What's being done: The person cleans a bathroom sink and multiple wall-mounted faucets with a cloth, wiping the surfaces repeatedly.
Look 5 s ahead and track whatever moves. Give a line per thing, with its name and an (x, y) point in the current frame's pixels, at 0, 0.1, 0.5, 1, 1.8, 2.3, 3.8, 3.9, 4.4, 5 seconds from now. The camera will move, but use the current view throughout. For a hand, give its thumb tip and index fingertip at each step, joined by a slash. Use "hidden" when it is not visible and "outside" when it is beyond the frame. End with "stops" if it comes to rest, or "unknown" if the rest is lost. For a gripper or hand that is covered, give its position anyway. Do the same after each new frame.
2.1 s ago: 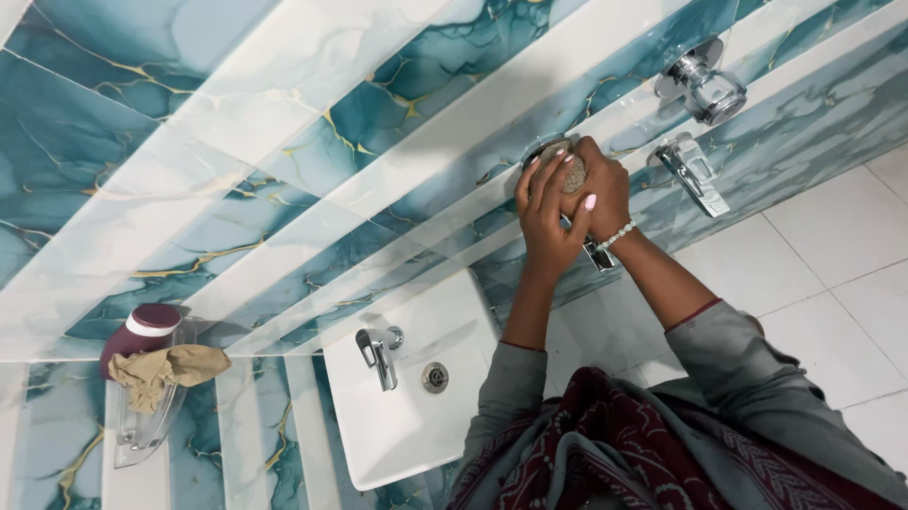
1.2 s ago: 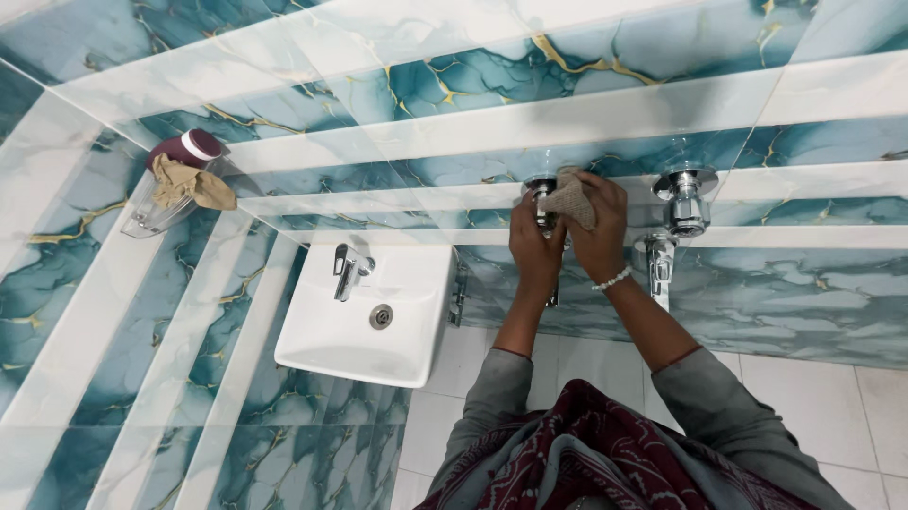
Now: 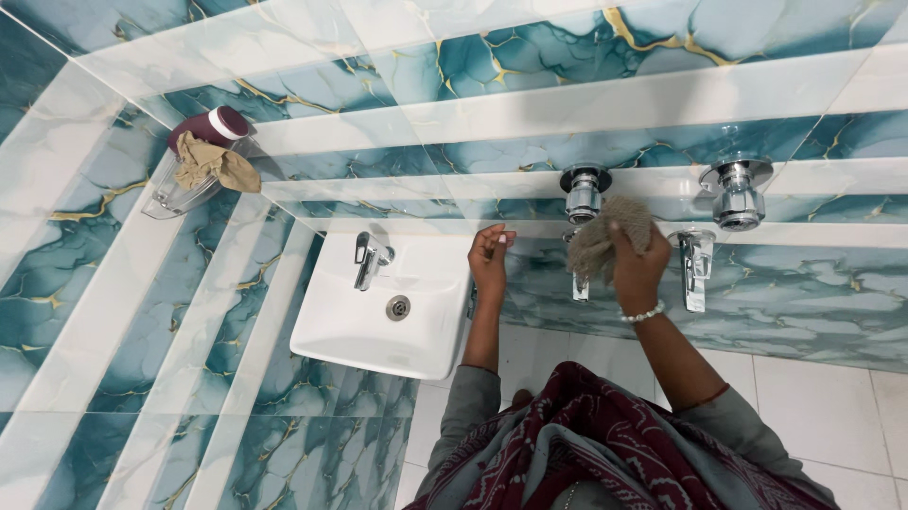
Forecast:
grey-brown knitted cleaning cloth: (607, 237) (652, 197) (584, 256) (583, 225) (591, 259) (574, 205) (671, 352) (670, 350) (667, 353) (785, 302)
left hand: (504, 235)/(504, 225) (505, 232)/(507, 223) (531, 204)/(535, 198) (522, 223)/(526, 217) (513, 224)/(519, 222) (507, 233)/(512, 230) (609, 201)/(569, 180) (607, 197)/(567, 180) (576, 188)/(590, 207) (572, 194)/(594, 215)
right hand: (613, 222)/(619, 212) (632, 202)/(648, 183) (581, 268)/(591, 240) (615, 188)/(590, 191) (599, 257)/(598, 231) (561, 245)/(553, 217) (688, 346)/(677, 322) (686, 344)/(674, 320) (685, 344)/(672, 323) (816, 307)/(809, 291)

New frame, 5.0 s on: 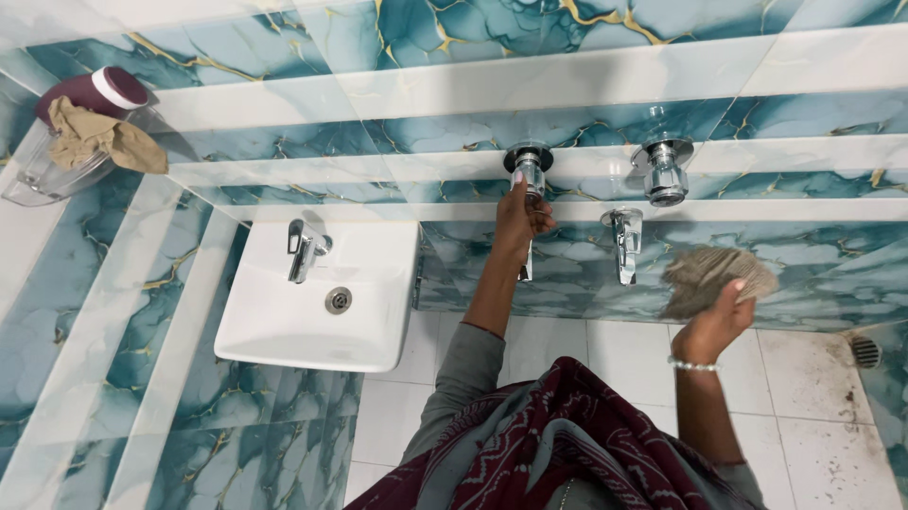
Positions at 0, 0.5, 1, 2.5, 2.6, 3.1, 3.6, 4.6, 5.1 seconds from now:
grey-brown knitted cleaning cloth: (714, 278) (666, 164) (704, 217) (692, 156) (692, 155) (695, 249) (663, 163) (704, 213) (656, 166)
left hand: (518, 175)/(540, 196) (529, 179)/(542, 197) (523, 180)/(536, 192) (554, 160)/(541, 151) (553, 163)/(540, 157) stops
right hand: (740, 281)/(734, 266) (648, 166)/(670, 158) (661, 164)/(686, 155) (650, 168)/(678, 149) (654, 174)/(681, 154) (738, 229)/(717, 218) (646, 164)/(669, 148) (786, 206)/(742, 177) (646, 172)/(682, 142)

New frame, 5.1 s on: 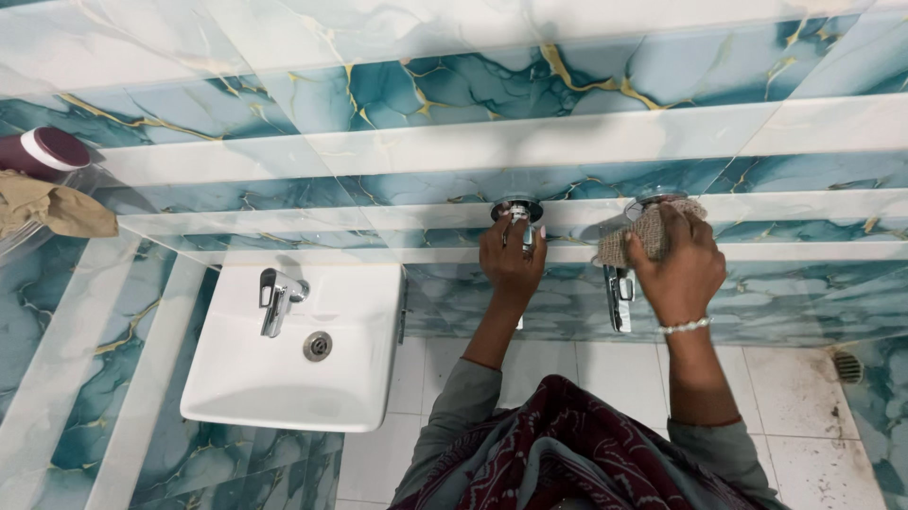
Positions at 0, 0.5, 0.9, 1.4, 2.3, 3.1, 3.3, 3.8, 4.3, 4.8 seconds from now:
grey-brown knitted cleaning cloth: (641, 231) (640, 229) (690, 242) (638, 243) (694, 258) (652, 272) (645, 300) (655, 236) (672, 221) (667, 218)
right hand: (631, 237)/(665, 208) (646, 222)/(675, 209) (633, 242)/(641, 234) (634, 246)/(657, 216) (710, 261)/(744, 238) (689, 241)/(657, 236) (689, 265)/(658, 255) (645, 229)/(688, 213) (637, 254)/(658, 224) (638, 255)/(651, 224)

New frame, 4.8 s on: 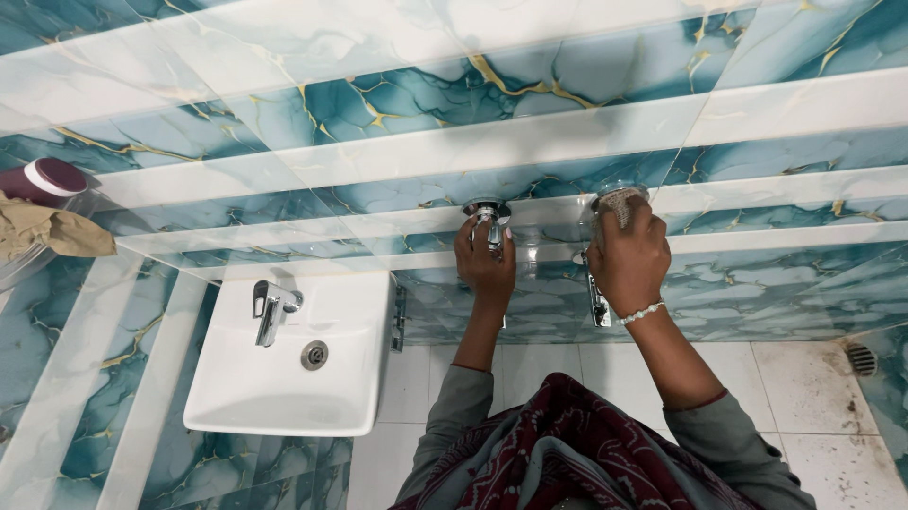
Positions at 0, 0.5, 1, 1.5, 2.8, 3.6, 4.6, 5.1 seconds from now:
grey-brown knitted cleaning cloth: (619, 207) (612, 237) (628, 265) (620, 221) (692, 230) (634, 290) (659, 283) (601, 293)
left hand: (504, 230)/(488, 221) (506, 234)/(487, 223) (506, 232)/(488, 223) (506, 233)/(489, 224) (510, 236)/(490, 224) (505, 240)/(484, 225) (495, 263)/(464, 245) (566, 269)/(581, 269)
right hand: (596, 245)/(604, 214) (603, 232)/(632, 212) (652, 231)/(619, 231) (610, 220)/(633, 200) (664, 234)/(684, 202) (629, 294)/(635, 271) (645, 288)/(678, 274) (597, 312)/(598, 275)

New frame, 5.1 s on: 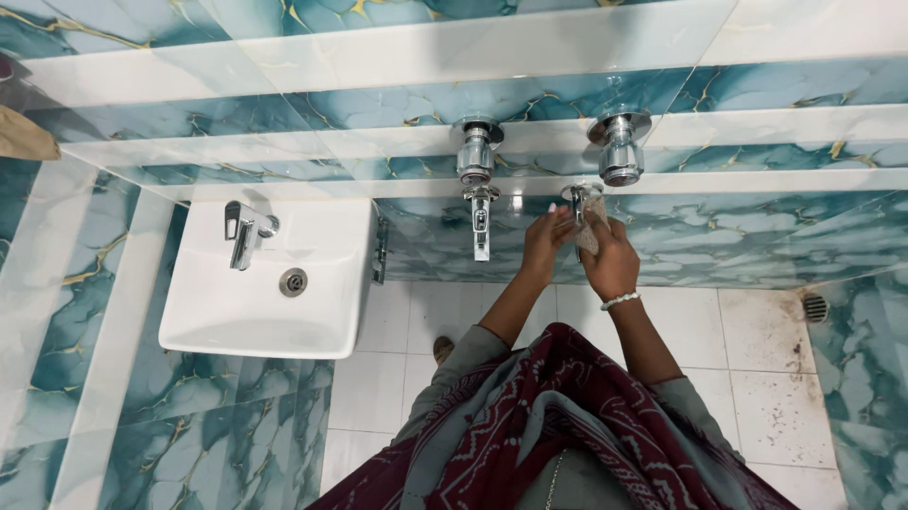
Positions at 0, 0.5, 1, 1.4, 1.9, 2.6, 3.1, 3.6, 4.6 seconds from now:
grey-brown knitted cleaning cloth: (589, 229) (608, 295) (604, 208) (582, 203) (585, 187) (575, 206) (577, 208) (580, 196) (596, 210)
left hand: (554, 205)/(569, 206) (574, 217)/(586, 221) (538, 219)/(578, 213) (536, 215)/(579, 206) (544, 214)/(582, 210) (541, 221)/(583, 211) (536, 221)/(585, 219) (548, 224)/(575, 215) (557, 232)/(560, 219)
right hand: (584, 250)/(588, 210) (599, 301)/(601, 281) (594, 221)/(621, 181) (575, 235)/(581, 198) (571, 194)/(581, 184) (571, 231)/(570, 196) (562, 231)/(601, 187) (568, 197)/(595, 199) (589, 199)/(594, 204)

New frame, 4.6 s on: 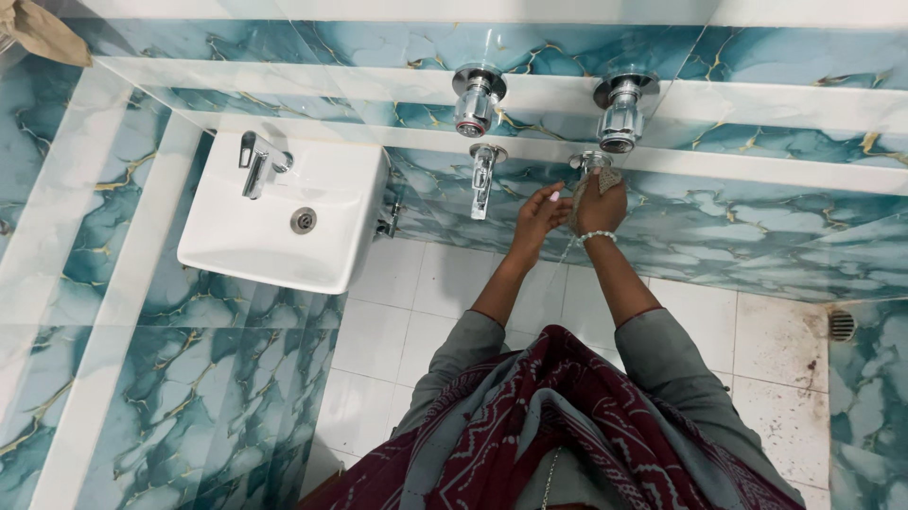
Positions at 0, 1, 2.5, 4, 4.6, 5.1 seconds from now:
grey-brown knitted cleaning cloth: (602, 181) (524, 284) (592, 250) (581, 186) (582, 250) hidden
left hand: (556, 196)/(563, 185) (523, 284)/(526, 282) (598, 258)/(594, 234) (566, 190)/(561, 167) (616, 180)/(590, 150) (613, 186)/(588, 152)
right hand: (595, 168)/(602, 176) (538, 266)/(547, 256) (603, 242)/(596, 238) (572, 193)/(606, 179) (586, 205)/(589, 195) (608, 173)/(587, 151)

